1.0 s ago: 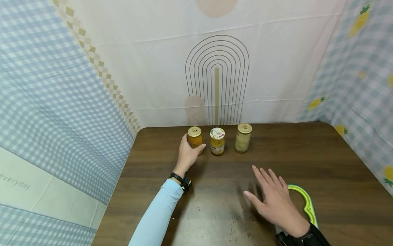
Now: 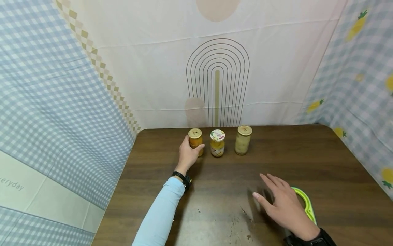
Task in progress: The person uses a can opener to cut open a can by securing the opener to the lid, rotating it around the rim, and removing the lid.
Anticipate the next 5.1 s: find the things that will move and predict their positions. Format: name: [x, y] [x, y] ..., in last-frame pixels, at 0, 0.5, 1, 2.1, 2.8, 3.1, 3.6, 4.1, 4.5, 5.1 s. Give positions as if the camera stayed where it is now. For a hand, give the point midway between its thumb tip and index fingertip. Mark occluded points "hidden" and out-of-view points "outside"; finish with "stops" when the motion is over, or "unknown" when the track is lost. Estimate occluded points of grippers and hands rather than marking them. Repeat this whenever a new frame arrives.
glass jar of orange food: [196, 143] [196, 143] [196, 148] [197, 160] [201, 168] [202, 168] [213, 174] [218, 180] [218, 184] [223, 187]
gold jar lid with white underside: [195, 133] [195, 133] [194, 138] [196, 149] [200, 157] [201, 157] [216, 163] [224, 170] [227, 173] [231, 176]
blue and green jar opener: [310, 213] [310, 213] [293, 213] [298, 218] [289, 212] [279, 204] [243, 180] hidden hidden hidden
left hand: [200, 139] [200, 140] [200, 144] [201, 156] [206, 164] [207, 164] [219, 167] [228, 174] [230, 176] [234, 179]
right hand: [258, 184] [274, 199] [293, 220] [297, 236] [291, 224] [283, 216] [258, 199] [242, 194] [239, 194] [242, 186]

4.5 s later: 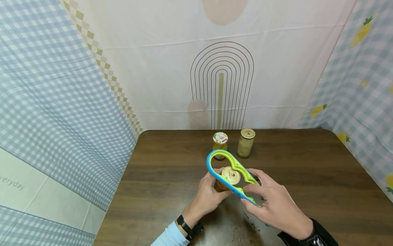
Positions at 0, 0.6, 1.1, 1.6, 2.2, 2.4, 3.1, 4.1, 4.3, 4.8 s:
glass jar of orange food: [221, 187] [226, 190] [228, 193] [228, 195] [224, 195] [226, 194] hidden hidden hidden hidden
gold jar lid with white underside: [231, 176] [235, 179] [238, 182] [240, 183] [236, 182] [236, 182] [233, 182] [232, 184] [232, 187] [232, 191]
blue and green jar opener: [237, 180] [239, 185] [241, 189] [243, 191] [239, 189] [240, 188] [237, 187] [235, 187] [235, 190] [236, 193]
left hand: [234, 178] [237, 182] [240, 185] [240, 185] [237, 185] [238, 184] [240, 185] [241, 186] [242, 193] [241, 202]
right hand: [243, 197] [246, 189] [248, 188] [246, 188] [240, 186] [244, 185] [242, 185] [242, 185] [242, 189] [239, 190]

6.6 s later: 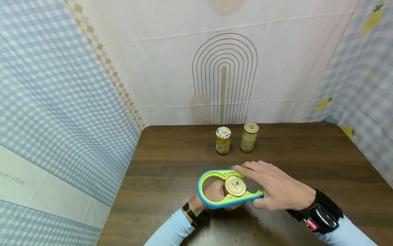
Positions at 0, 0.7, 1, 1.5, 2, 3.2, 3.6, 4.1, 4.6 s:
glass jar of orange food: hidden [226, 186] [228, 191] [224, 187] [214, 178] [203, 164] [200, 156] [198, 145] [197, 143]
gold jar lid with white underside: [235, 186] [240, 178] [247, 170] [261, 169] [266, 179] [257, 192] [252, 194] [248, 197] [242, 194]
blue and green jar opener: [239, 188] [244, 180] [251, 172] [264, 172] [270, 182] [262, 195] [257, 197] [252, 200] [246, 197]
left hand: [244, 192] [243, 188] [240, 191] [236, 186] [225, 176] [210, 156] [206, 149] [203, 138] [199, 135]
right hand: [245, 183] [248, 176] [256, 170] [269, 170] [273, 180] [264, 193] [260, 195] [255, 197] [247, 194]

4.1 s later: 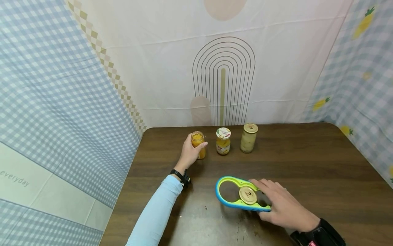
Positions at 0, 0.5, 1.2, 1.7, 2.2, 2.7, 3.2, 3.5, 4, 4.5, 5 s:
gold jar lid with white underside: [248, 195] [242, 193] [234, 190] [236, 191] [234, 181] [232, 180] [232, 180] [232, 180] [233, 179] hidden hidden
blue and green jar opener: [252, 198] [247, 196] [239, 193] [240, 194] [237, 185] [236, 186] [236, 186] [236, 186] [237, 186] [235, 184] [242, 183]
left hand: [204, 139] [199, 135] [188, 145] [196, 152] [224, 179] [234, 181] [233, 181] [233, 180] [233, 180] [231, 176] [228, 181]
right hand: [255, 195] [248, 193] [236, 184] [239, 185] [241, 179] [241, 178] [240, 177] [239, 175] [242, 177] [239, 177] [247, 176]

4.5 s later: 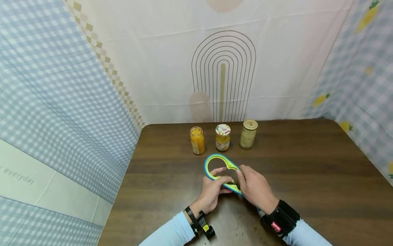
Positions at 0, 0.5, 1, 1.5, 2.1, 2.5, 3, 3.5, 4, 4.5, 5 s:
blue and green jar opener: [235, 182] [241, 180] [251, 180] [253, 181] [255, 180] [253, 177] [257, 173] stops
left hand: [230, 173] [228, 178] [212, 180] [208, 176] [201, 171] [211, 173] [219, 158] [222, 139] [225, 137] stops
right hand: [239, 174] [246, 174] [256, 173] [256, 179] [255, 183] [255, 179] [258, 175] stops

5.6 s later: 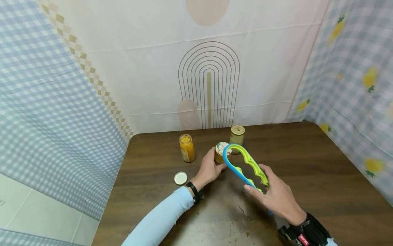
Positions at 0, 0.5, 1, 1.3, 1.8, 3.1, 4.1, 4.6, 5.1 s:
blue and green jar opener: [249, 173] [247, 171] [245, 175] [244, 180] [244, 182] [244, 181] [244, 180] [244, 183] [244, 190]
jar with white patterned lid: [221, 154] [232, 170] [234, 174] [235, 181] [236, 184] [237, 183] [239, 179] [239, 183] [238, 189]
left hand: [225, 155] [235, 170] [237, 174] [239, 179] [240, 183] [242, 183] [245, 182] [246, 185] [247, 186]
right hand: [252, 175] [252, 172] [253, 171] [251, 173] [250, 173] [247, 171] [238, 182] [237, 184] [245, 168]

